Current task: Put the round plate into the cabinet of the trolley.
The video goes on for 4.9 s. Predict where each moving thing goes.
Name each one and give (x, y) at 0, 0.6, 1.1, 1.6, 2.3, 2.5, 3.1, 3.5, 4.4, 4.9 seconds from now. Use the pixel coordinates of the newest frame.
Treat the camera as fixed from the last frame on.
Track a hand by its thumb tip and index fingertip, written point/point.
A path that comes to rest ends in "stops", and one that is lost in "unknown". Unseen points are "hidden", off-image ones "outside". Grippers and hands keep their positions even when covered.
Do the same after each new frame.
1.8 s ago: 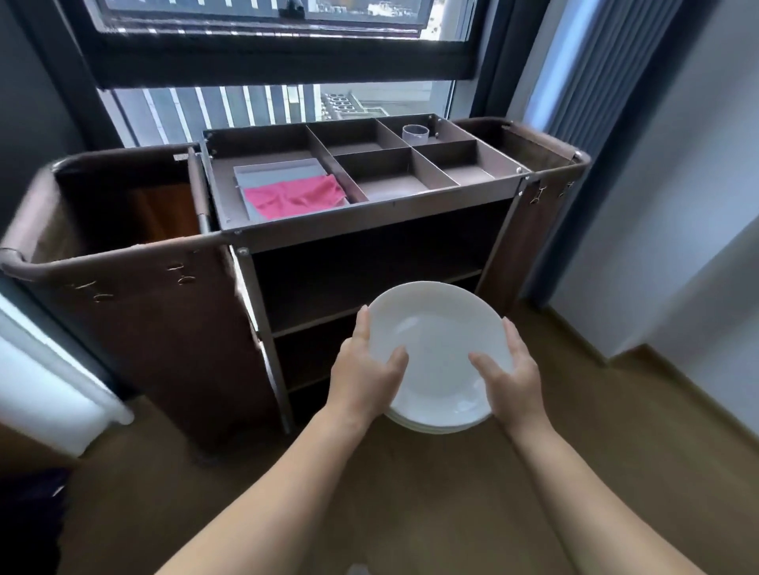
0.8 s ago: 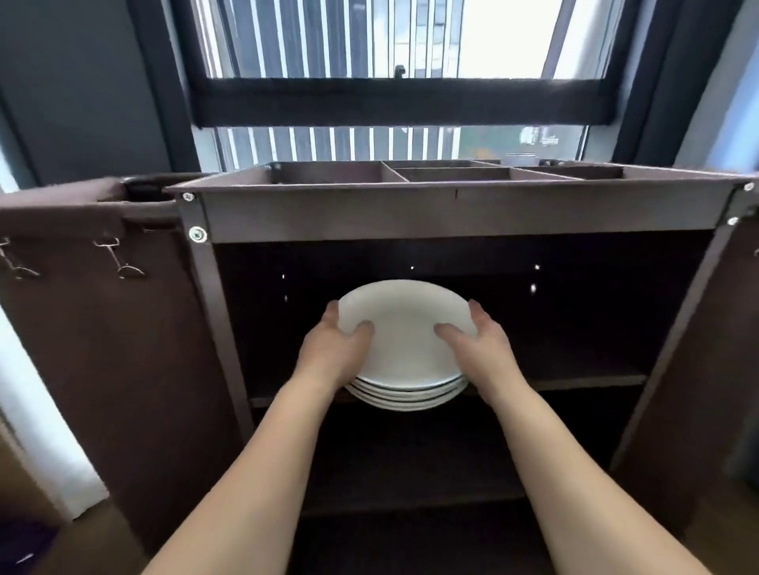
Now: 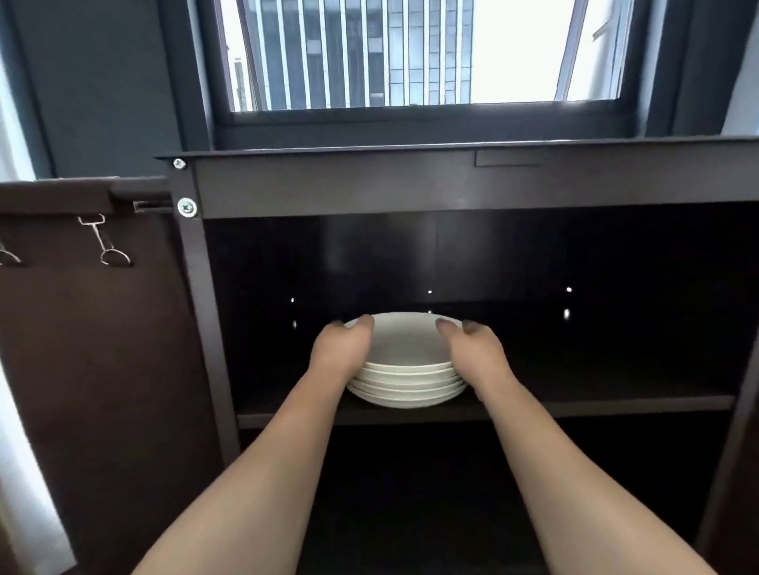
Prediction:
stack of round white plates: (404, 358) (397, 352) (383, 328) (365, 310) stops
left hand: (363, 317)/(355, 332) (398, 360)/(342, 329) (362, 361)/(363, 323) (333, 359)/(330, 334) unknown
right hand: (439, 319)/(445, 329) (402, 371)/(459, 316) (400, 364)/(412, 324) (355, 353)/(350, 335) unknown

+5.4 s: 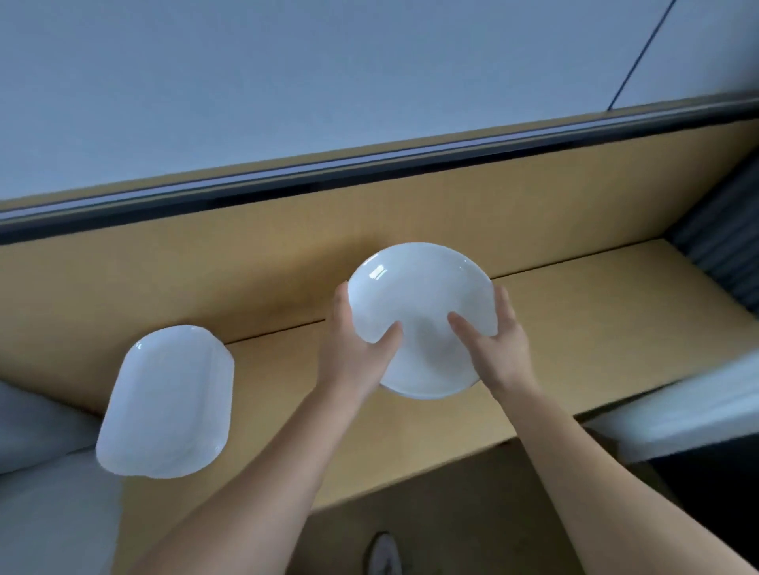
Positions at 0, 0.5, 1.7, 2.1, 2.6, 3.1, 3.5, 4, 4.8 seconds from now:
stack of round white plates: (422, 319) outside hidden hidden hidden hidden hidden hidden hidden
left hand: (400, 322)/(358, 279) outside/(730, 396) unknown
right hand: (454, 313)/(489, 283) outside unknown

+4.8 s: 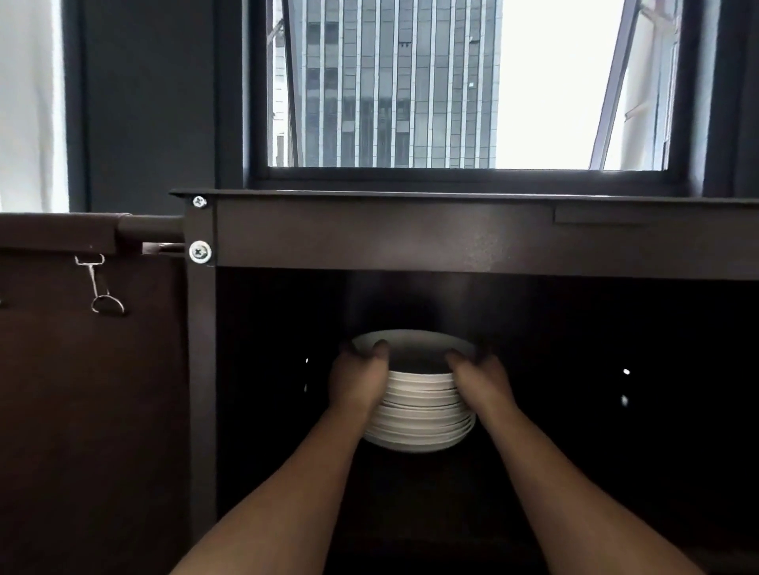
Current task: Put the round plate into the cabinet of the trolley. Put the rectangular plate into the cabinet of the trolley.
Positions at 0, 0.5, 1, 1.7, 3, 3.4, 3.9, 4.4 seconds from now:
left hand: (378, 342)/(362, 346) (408, 363)/(355, 343) (408, 408)/(376, 383) unknown
right hand: (446, 355)/(459, 353) (423, 372)/(469, 342) (425, 428)/(447, 378) unknown

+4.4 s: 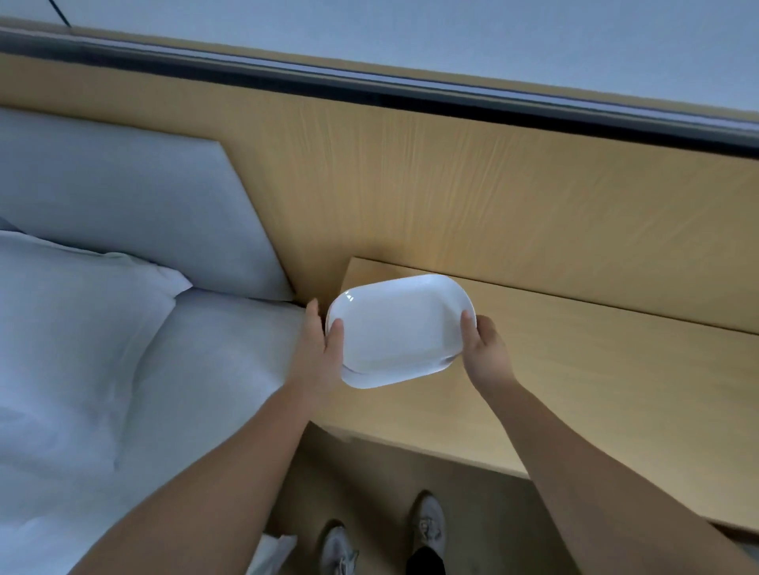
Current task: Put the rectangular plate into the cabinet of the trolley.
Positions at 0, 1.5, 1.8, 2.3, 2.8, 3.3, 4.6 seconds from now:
stack of rectangular white plates: (401, 330) (686, 291) outside hidden hidden hidden hidden
left hand: (340, 318)/(323, 305) (623, 258)/(593, 205) outside unknown
right hand: (467, 310)/(459, 324) outside outside unknown

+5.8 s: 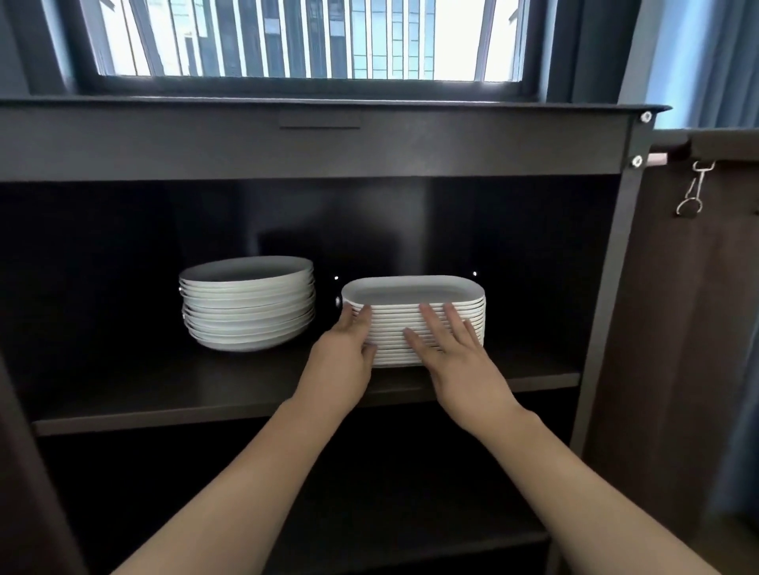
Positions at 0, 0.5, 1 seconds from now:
stack of rectangular white plates: (414, 318) (406, 297) (408, 282)
left hand: (371, 345)/(366, 298) (380, 327)/(362, 286) (366, 337)/(361, 298)
right hand: (438, 370)/(408, 327) (408, 333)/(404, 301) (385, 330)/(378, 303)

